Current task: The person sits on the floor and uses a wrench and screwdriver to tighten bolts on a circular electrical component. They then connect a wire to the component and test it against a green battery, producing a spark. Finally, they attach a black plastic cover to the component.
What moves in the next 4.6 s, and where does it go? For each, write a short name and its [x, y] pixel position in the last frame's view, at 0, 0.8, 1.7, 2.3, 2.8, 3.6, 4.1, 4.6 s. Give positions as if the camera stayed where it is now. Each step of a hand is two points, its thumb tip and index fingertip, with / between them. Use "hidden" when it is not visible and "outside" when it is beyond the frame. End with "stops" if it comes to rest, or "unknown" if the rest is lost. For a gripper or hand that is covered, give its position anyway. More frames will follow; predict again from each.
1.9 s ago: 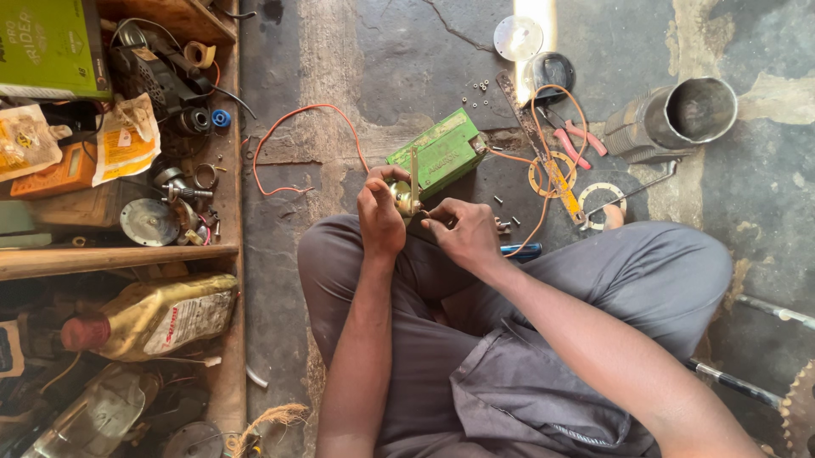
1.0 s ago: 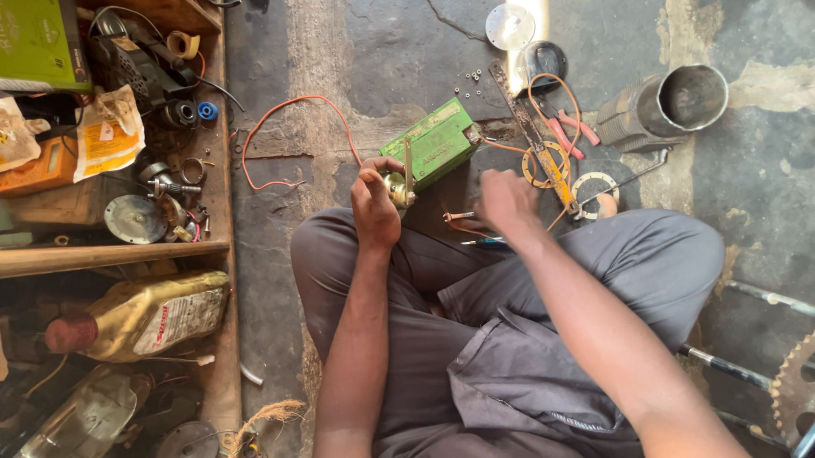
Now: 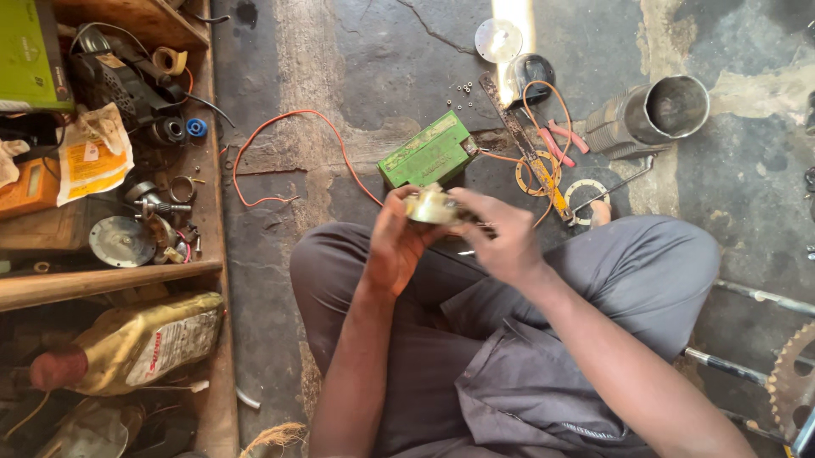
brass horn body: [430, 206] [464, 206] [457, 207] [457, 212] [440, 218] [449, 237] [462, 220] [461, 219]
left hand: [392, 203]/[417, 192] [467, 231]/[446, 178] [456, 222]/[434, 178] [454, 225]/[444, 197] [436, 224]/[412, 174] [389, 219]/[407, 165] [475, 258]/[453, 217] [459, 244]/[451, 215]
right hand: [453, 220]/[457, 186] [497, 202]/[483, 188] [490, 204]/[474, 190] [489, 213]/[476, 191] [460, 253]/[475, 220] [451, 256]/[471, 220] [471, 236]/[483, 212] [476, 231]/[482, 208]

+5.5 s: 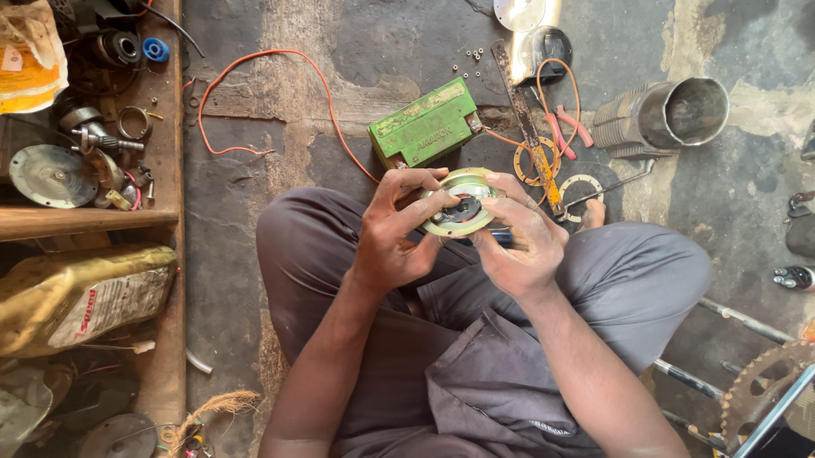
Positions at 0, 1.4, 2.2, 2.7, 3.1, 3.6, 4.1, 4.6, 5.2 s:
brass horn body: [460, 204] [460, 207] [456, 200] [429, 211] [436, 207] [440, 207] [439, 218] [442, 212] [405, 205]
left hand: [448, 224]/[455, 196] [454, 228]/[450, 193] [449, 233]/[449, 152] [361, 184]/[429, 169] [387, 206]/[439, 169] [394, 204]/[438, 180] [405, 224]/[434, 182] [421, 229]/[434, 183] [342, 171]/[394, 164]
right hand: [463, 221]/[490, 199] [467, 222]/[503, 191] [475, 217]/[484, 221] [449, 220]/[451, 210] [453, 212]/[460, 196] [445, 218]/[458, 202] [461, 229]/[452, 212] [465, 228]/[449, 203] [580, 83]/[586, 69]

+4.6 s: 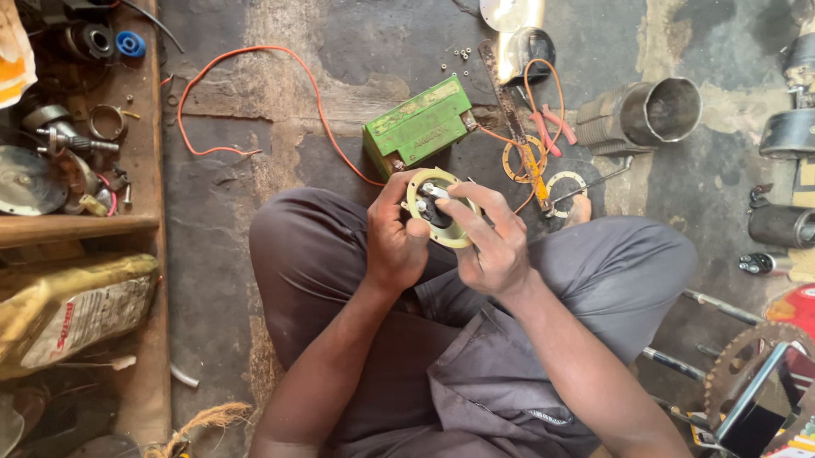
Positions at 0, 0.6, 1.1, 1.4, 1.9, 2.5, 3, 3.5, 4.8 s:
brass horn body: [441, 207] [399, 202] [379, 195] [377, 194] [383, 194] [394, 191] [400, 191] [403, 191] [408, 195]
hacksaw blade with yellow end: [514, 125] [514, 125] [514, 125] [516, 123] [521, 134] [694, 208] [582, 259] [573, 257] [557, 285]
left hand: [426, 223]/[430, 180] [336, 167]/[389, 161] [315, 160]/[382, 150] [317, 161]/[378, 152] [326, 161]/[382, 150] [335, 158]/[403, 145] [335, 163]/[412, 154] [339, 164]/[412, 155] [342, 168]/[419, 163]
right hand: [462, 224]/[447, 198] [564, 85]/[568, 72] [531, 116]/[551, 108] [512, 97]/[518, 94] [510, 106]/[518, 99] [693, 162]/[683, 136] [438, 203]/[448, 185] [436, 203]/[444, 185] [442, 204]/[452, 197]

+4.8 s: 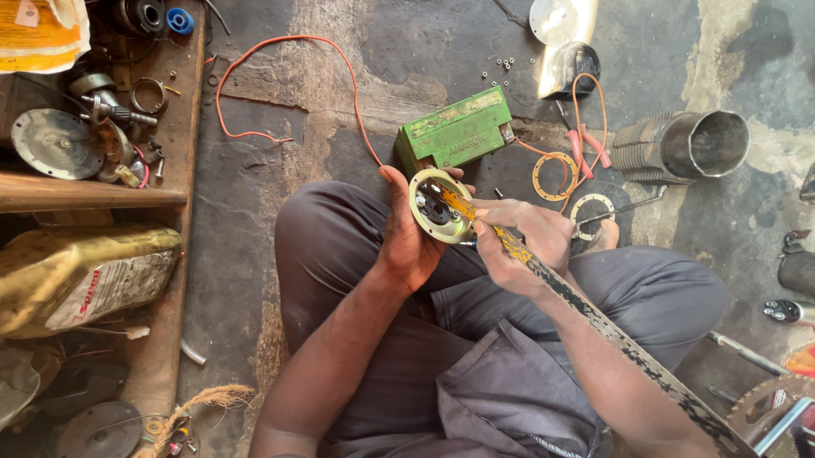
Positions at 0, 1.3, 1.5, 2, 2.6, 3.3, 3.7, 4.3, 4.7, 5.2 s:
brass horn body: [442, 205] [439, 207] [440, 210] [446, 206] [407, 200] [410, 196] [407, 196] [413, 187] [411, 188] [471, 174]
hacksaw blade with yellow end: [590, 318] [602, 316] [665, 283] [593, 191] [542, 127] stops
silver diaphragm disc: [554, 19] [554, 19] [554, 19] [554, 19] [554, 19] [554, 19] [554, 19] [554, 19] outside [551, 176]
left hand: [380, 172]/[456, 174] [379, 172]/[454, 176] [374, 170]/[466, 176] [381, 174]/[464, 171] [359, 169]/[415, 148] [378, 173]/[414, 145] [370, 176]/[409, 144] [366, 154]/[419, 146] [360, 156]/[413, 147] [415, 135]/[480, 132]
right hand: [478, 220]/[489, 214] [480, 218]/[486, 208] [563, 205]/[561, 184] [601, 132]/[611, 147] [576, 150]/[576, 134] [525, 164]/[520, 156] [513, 180]/[516, 174] outside outside [571, 184]/[578, 146]

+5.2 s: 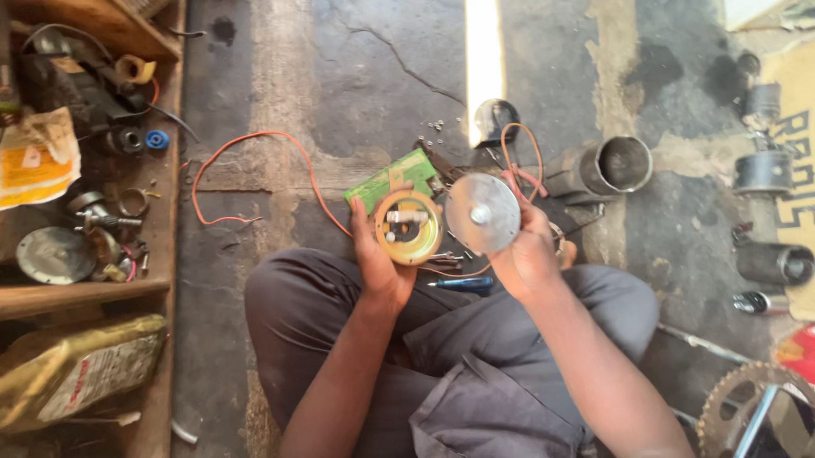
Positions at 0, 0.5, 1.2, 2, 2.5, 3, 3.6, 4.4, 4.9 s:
brass horn body: [407, 226] [409, 228] [414, 231] [381, 230] [412, 245] [438, 348] [431, 343] [424, 336] [424, 336]
silver diaphragm disc: [483, 214] [436, 230] [508, 188] [462, 250] [454, 251] [447, 252] stops
black plastic horn cover: [494, 123] [494, 123] [494, 123] [494, 123] [494, 123] [492, 115] [480, 99] [353, 215] [359, 209]
left hand: [351, 205]/[409, 190] [368, 209]/[421, 196] [360, 209]/[416, 195] [315, 213]/[373, 189] [398, 216]/[425, 213] [471, 349]/[468, 316] [448, 341]/[463, 298] [293, 214]/[364, 173] [299, 207]/[356, 174]
right hand: [495, 219]/[495, 186] [447, 235]/[449, 224] [549, 168]/[499, 160] [460, 255]/[461, 238] [451, 249]/[453, 229] [488, 131]/[485, 121] [513, 102]/[512, 90] [449, 235]/[435, 230] [438, 268]/[435, 216]

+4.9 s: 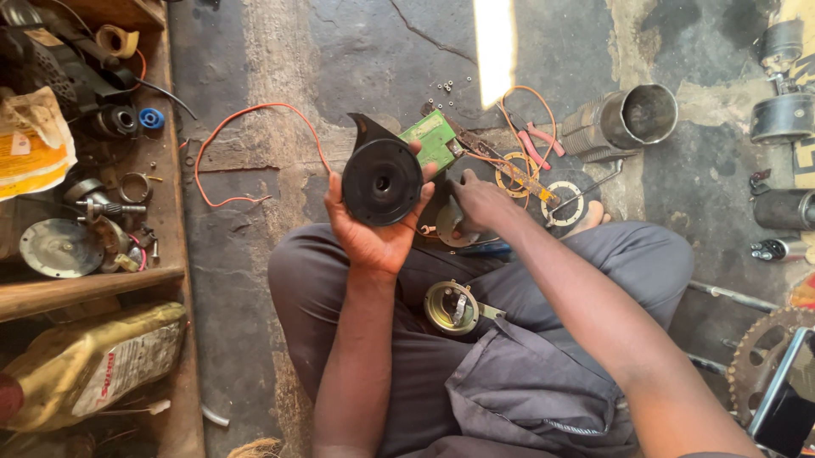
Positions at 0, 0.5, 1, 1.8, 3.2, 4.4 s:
black plastic horn cover: [382, 181] [383, 182] [388, 183] [392, 183] [392, 172] [435, 170]
left hand: [327, 177]/[385, 142] [335, 174]/[388, 145] [338, 175]/[390, 144] [339, 175]/[391, 145] [364, 173]/[375, 161] [428, 178]/[410, 150]
right hand: [459, 241]/[453, 189] [459, 245]/[451, 223] [483, 187]/[493, 183] [519, 160]/[519, 140] [463, 193]/[469, 180] [461, 187]/[455, 180]

